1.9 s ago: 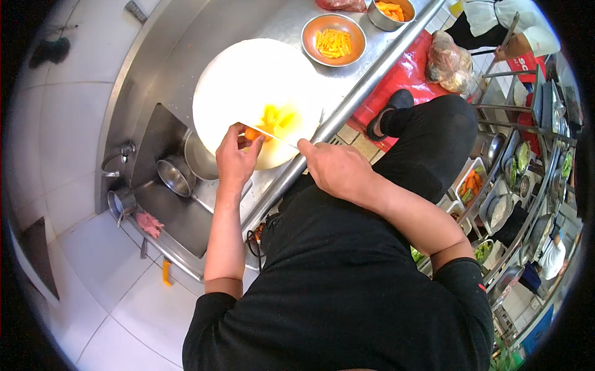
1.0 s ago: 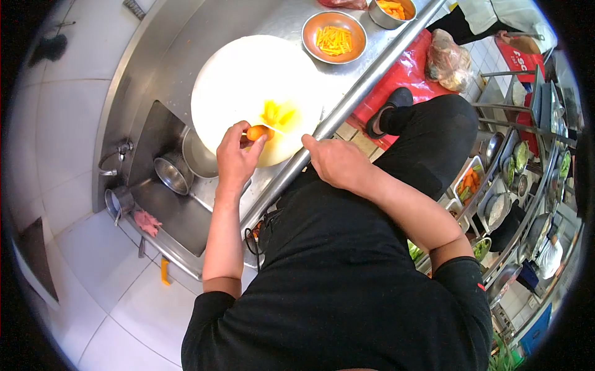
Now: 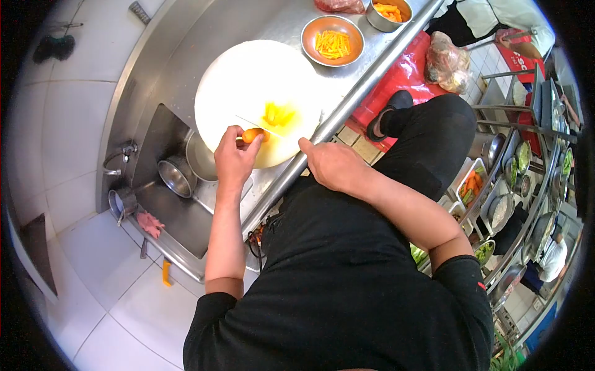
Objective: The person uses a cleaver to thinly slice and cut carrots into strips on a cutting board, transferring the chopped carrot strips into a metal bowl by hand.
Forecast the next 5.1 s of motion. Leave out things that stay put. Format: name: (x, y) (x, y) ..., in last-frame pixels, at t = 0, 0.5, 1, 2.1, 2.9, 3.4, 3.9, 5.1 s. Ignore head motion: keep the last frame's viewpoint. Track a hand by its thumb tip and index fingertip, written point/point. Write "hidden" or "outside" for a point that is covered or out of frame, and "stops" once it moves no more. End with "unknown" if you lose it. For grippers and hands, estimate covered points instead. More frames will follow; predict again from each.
steel cleaver: (273, 133) (291, 125) (292, 130) (277, 140) (272, 141) (290, 119) (300, 120) (328, 117)
large peeled carrot piece: (253, 135) (228, 133) (236, 140) (252, 140) (252, 144) (253, 148) (240, 139) (225, 106)
left hand: (260, 135)/(242, 131) (209, 133)/(214, 132) (225, 130)/(228, 138) (263, 127)/(243, 143) (267, 136)/(245, 145) (257, 148)/(243, 143) (237, 145)/(227, 135) (250, 108)/(242, 90)
right hand: (311, 158)/(311, 148) (326, 148)/(324, 140) (327, 153)/(330, 144) (319, 158)/(312, 149) (312, 156)/(310, 147) (324, 142)/(324, 132) (330, 145)/(331, 135) (343, 140)/(343, 140)

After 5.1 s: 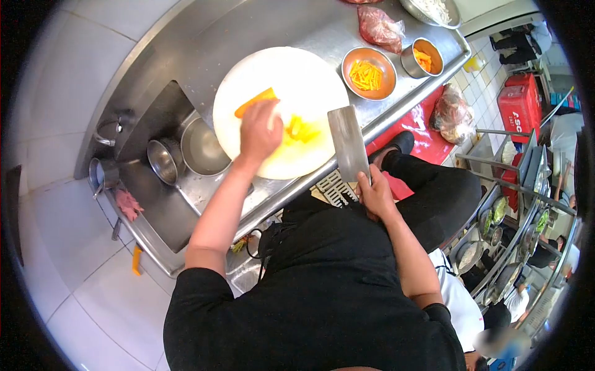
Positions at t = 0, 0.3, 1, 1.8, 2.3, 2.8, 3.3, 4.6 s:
steel cleaver: (349, 146) (346, 152) (333, 119) (320, 141) (312, 146) (305, 138) (304, 138) (307, 150)
left hand: (280, 117)/(278, 96) (308, 143)/(297, 120) (289, 132)/(308, 124) (300, 148)/(300, 143) (299, 148)/(299, 144) (300, 148)/(297, 144) (296, 147)/(296, 143) (293, 147)/(293, 143)
right hand: (359, 171)/(357, 170) (357, 177)/(354, 175) (350, 145)/(357, 143) (348, 176)/(352, 169) (342, 177)/(343, 172) (335, 168)/(337, 163) (333, 169)/(334, 160) (333, 184)/(336, 176)

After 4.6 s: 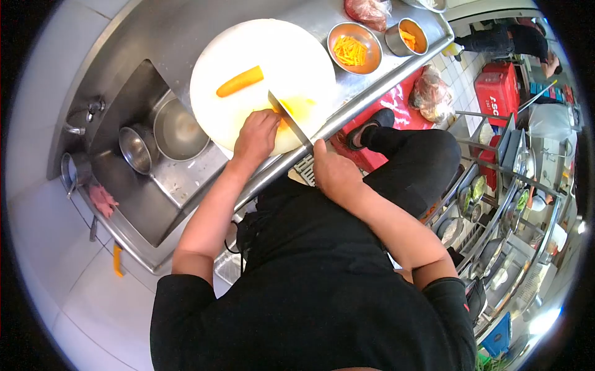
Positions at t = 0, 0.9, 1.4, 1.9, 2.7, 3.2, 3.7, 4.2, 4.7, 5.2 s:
steel cleaver: (293, 124) (290, 117) (295, 127) (293, 127) (318, 136) (335, 119) (308, 125) (408, 78) (410, 59) (339, 85)
large peeled carrot piece: (240, 82) (240, 82) (240, 82) (240, 82) (240, 82) (240, 82) (240, 82) (240, 82) (240, 82) (269, 95)
bunch of thinly cut carrot pieces: (288, 113) (285, 115) (287, 114) (289, 110) (295, 109) (281, 113) (292, 111) (357, 49) (350, 51) (350, 51)
left hand: (277, 121)/(277, 117) (273, 120)/(275, 115) (273, 119)/(272, 115) (271, 118)/(271, 113) (292, 115)/(291, 108) (283, 107)/(276, 93) (288, 101)/(287, 77) (365, 44)/(371, 34) (308, 24)/(308, 7) (265, 107)/(258, 92)
right hand: (322, 159)/(324, 150) (323, 146)/(324, 138) (327, 158)/(327, 150) (324, 160)/(326, 153) (341, 158)/(344, 144) (357, 149)/(364, 149) (321, 146)/(323, 144) (415, 105)/(416, 111) (417, 85)/(415, 92) (362, 124)/(363, 115)

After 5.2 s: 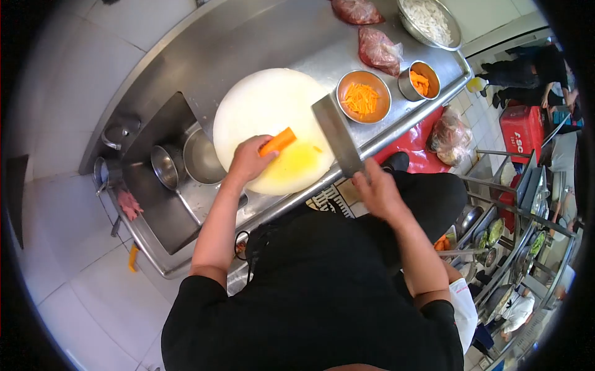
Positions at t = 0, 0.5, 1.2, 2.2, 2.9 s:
steel cleaver: (338, 137) (299, 158) (295, 159) (300, 162) (300, 156)
large peeled carrot piece: (277, 143) (286, 155) (286, 154) (287, 152) (280, 154)
left hand: (275, 152)/(271, 137) (286, 161)/(282, 147) (286, 159)/(282, 147) (286, 158)/(283, 147) (283, 157)/(279, 143)
right hand: (357, 174)/(359, 166) (326, 194)/(328, 189) (323, 196)/(325, 192) (328, 200)/(328, 194) (325, 190)/(326, 183)

